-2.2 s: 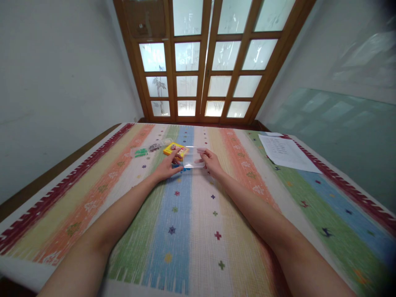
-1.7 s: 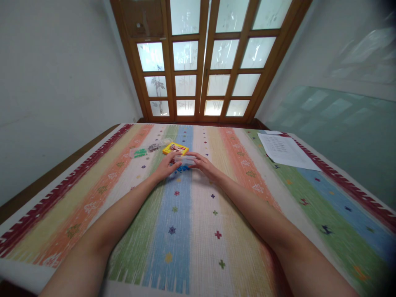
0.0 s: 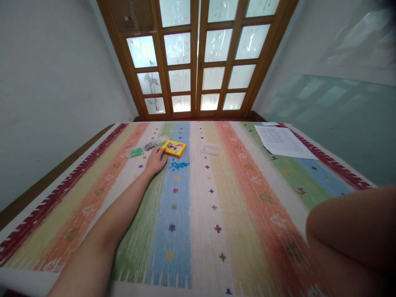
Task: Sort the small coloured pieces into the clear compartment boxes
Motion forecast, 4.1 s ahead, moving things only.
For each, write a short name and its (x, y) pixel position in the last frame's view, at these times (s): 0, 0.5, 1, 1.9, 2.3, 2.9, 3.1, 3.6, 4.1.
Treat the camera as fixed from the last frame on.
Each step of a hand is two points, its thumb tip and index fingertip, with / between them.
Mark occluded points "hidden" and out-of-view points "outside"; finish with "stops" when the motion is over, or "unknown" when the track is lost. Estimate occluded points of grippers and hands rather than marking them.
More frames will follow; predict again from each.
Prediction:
yellow box with picture lid: (174, 148) (174, 149) (176, 149) (177, 150) (179, 149) (181, 144) (182, 144) (169, 157) (171, 157)
left hand: (166, 158)/(166, 150) (167, 157)/(166, 149) (169, 158)/(169, 152) (175, 159)/(170, 145) (173, 158)/(169, 143) (172, 157)/(171, 159) (173, 159)/(173, 159) unknown

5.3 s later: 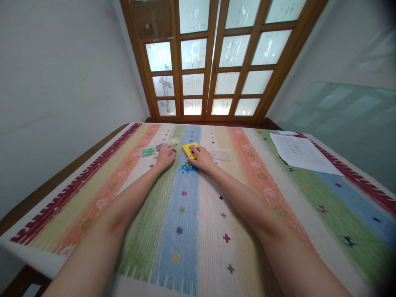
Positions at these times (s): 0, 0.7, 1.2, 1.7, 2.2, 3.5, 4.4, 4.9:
yellow box with picture lid: (192, 151) (201, 148) stops
clear plastic box: (174, 142) (177, 143) (183, 152) (187, 151) (189, 154) (189, 155) (186, 155) (185, 156)
clear plastic box: (160, 147) (160, 147) (160, 147) (160, 147) (160, 147) (160, 147) (172, 153) (171, 152)
left hand: (174, 152)/(177, 152) (178, 147)/(176, 140) (185, 154)/(186, 145) (188, 157)/(186, 146) (184, 162)/(188, 148) (184, 162)/(189, 148) (173, 153)/(174, 146) (170, 156)/(169, 148)
right hand: (187, 160)/(190, 151) (203, 152)/(199, 151) (188, 156)/(187, 151) (192, 152)/(190, 149) (197, 153)/(192, 150) (194, 154)/(189, 149) (192, 158)/(188, 152) (191, 160)/(189, 159)

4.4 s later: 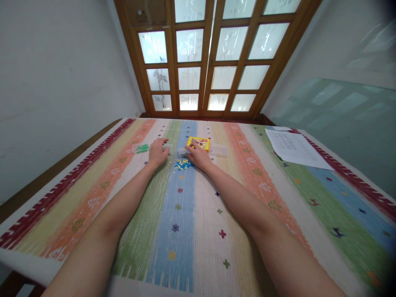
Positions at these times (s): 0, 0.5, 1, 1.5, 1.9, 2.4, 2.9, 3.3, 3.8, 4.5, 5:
clear plastic box: (166, 149) (165, 149) (174, 147) (178, 147) (182, 151) (182, 148) (185, 153) (182, 149) (176, 146) (179, 149) (178, 146)
left hand: (168, 149)/(170, 142) (165, 153)/(165, 144) (175, 151)/(172, 140) (182, 153)/(177, 139) (187, 158)/(182, 140) (178, 158)/(181, 138) (175, 161)/(188, 150) (176, 157)/(180, 139) (174, 146)/(173, 141) (176, 147)/(178, 144) (172, 145)/(172, 140)
right hand: (188, 155)/(184, 148) (187, 156)/(185, 156) (186, 152)/(185, 141) (186, 152)/(182, 144) (189, 149)/(186, 146) (193, 148)/(191, 147) (193, 153)/(189, 151) (193, 148)/(189, 145) (184, 155)/(180, 143) (185, 154)/(181, 146) (186, 153)/(182, 142)

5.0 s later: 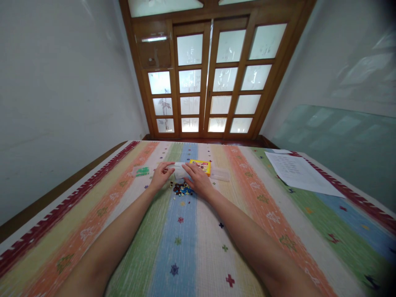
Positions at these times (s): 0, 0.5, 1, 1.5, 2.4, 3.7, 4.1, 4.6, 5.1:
clear plastic box: (179, 170) (165, 170) stops
clear plastic box: (142, 172) (139, 171) (149, 163) (179, 175) (183, 176) (182, 175) (175, 177) (177, 178) (155, 170)
left hand: (173, 169)/(173, 164) (155, 169)/(154, 162) (153, 166)/(148, 160) (183, 176)/(181, 168) (182, 180)/(180, 164) (179, 181)/(180, 167) (163, 167)/(170, 169) (175, 169)/(177, 172) (165, 169)/(163, 163)
right hand: (187, 178)/(182, 166) (189, 176)/(186, 166) (188, 177)/(185, 170) (185, 179)/(181, 173) (190, 172)/(188, 172) (194, 172)/(190, 170) (182, 180)/(179, 173) (183, 181)/(177, 172) (205, 169)/(206, 168)

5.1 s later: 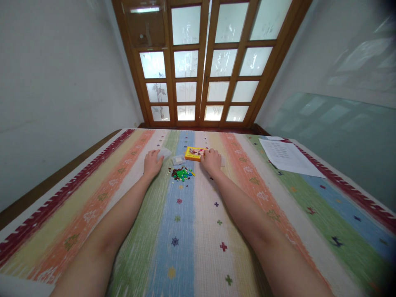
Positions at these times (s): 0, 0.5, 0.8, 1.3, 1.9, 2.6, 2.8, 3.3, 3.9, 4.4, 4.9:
clear plastic box: (220, 162) (220, 162) (220, 162) (195, 155) (193, 146) (169, 152) (166, 152) (170, 153) stops
yellow box with picture lid: (196, 153) (187, 152) (180, 151) (180, 151) (180, 151) (156, 154) stops
clear plastic box: (178, 160) (172, 159) (165, 156) (164, 158) (157, 153) hidden hidden hidden (143, 156) stops
clear plastic box: (165, 153) (158, 155) (153, 153) hidden hidden hidden hidden hidden hidden hidden hidden
clear plastic box: (153, 157) (150, 157) (146, 156) (144, 156) (138, 153) (130, 155) (130, 155) (133, 154) (136, 148) stops
left hand: (163, 156)/(160, 150) (172, 163)/(172, 158) (167, 160)/(165, 155) (168, 160)/(163, 154) (161, 157)/(155, 154) (154, 155)/(155, 152) (155, 155)/(152, 150) (159, 159)/(149, 148) (191, 178)/(189, 167) (189, 168)/(190, 166) (174, 169)/(174, 170)
right hand: (203, 155)/(203, 154) (189, 161)/(187, 153) (179, 159)/(175, 154) (194, 157)/(196, 150) (192, 148)/(195, 144) (172, 160)/(170, 151) (170, 158)/(170, 153) (198, 168)/(195, 165) (201, 169)/(197, 164) (204, 168)/(202, 167) (203, 170)/(200, 169)

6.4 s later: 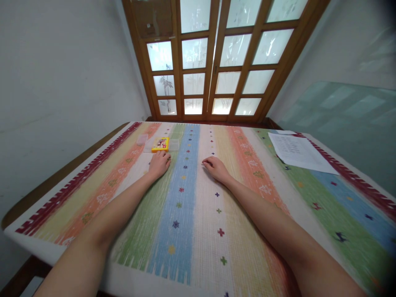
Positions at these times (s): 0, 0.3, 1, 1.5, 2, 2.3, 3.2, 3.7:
left hand: (171, 160)/(171, 159) (170, 167)/(169, 159) (170, 158)/(170, 159) (162, 159)/(163, 158) (166, 161)/(167, 161) (163, 161)/(160, 157) (165, 159)/(161, 157) (174, 159)/(174, 157)

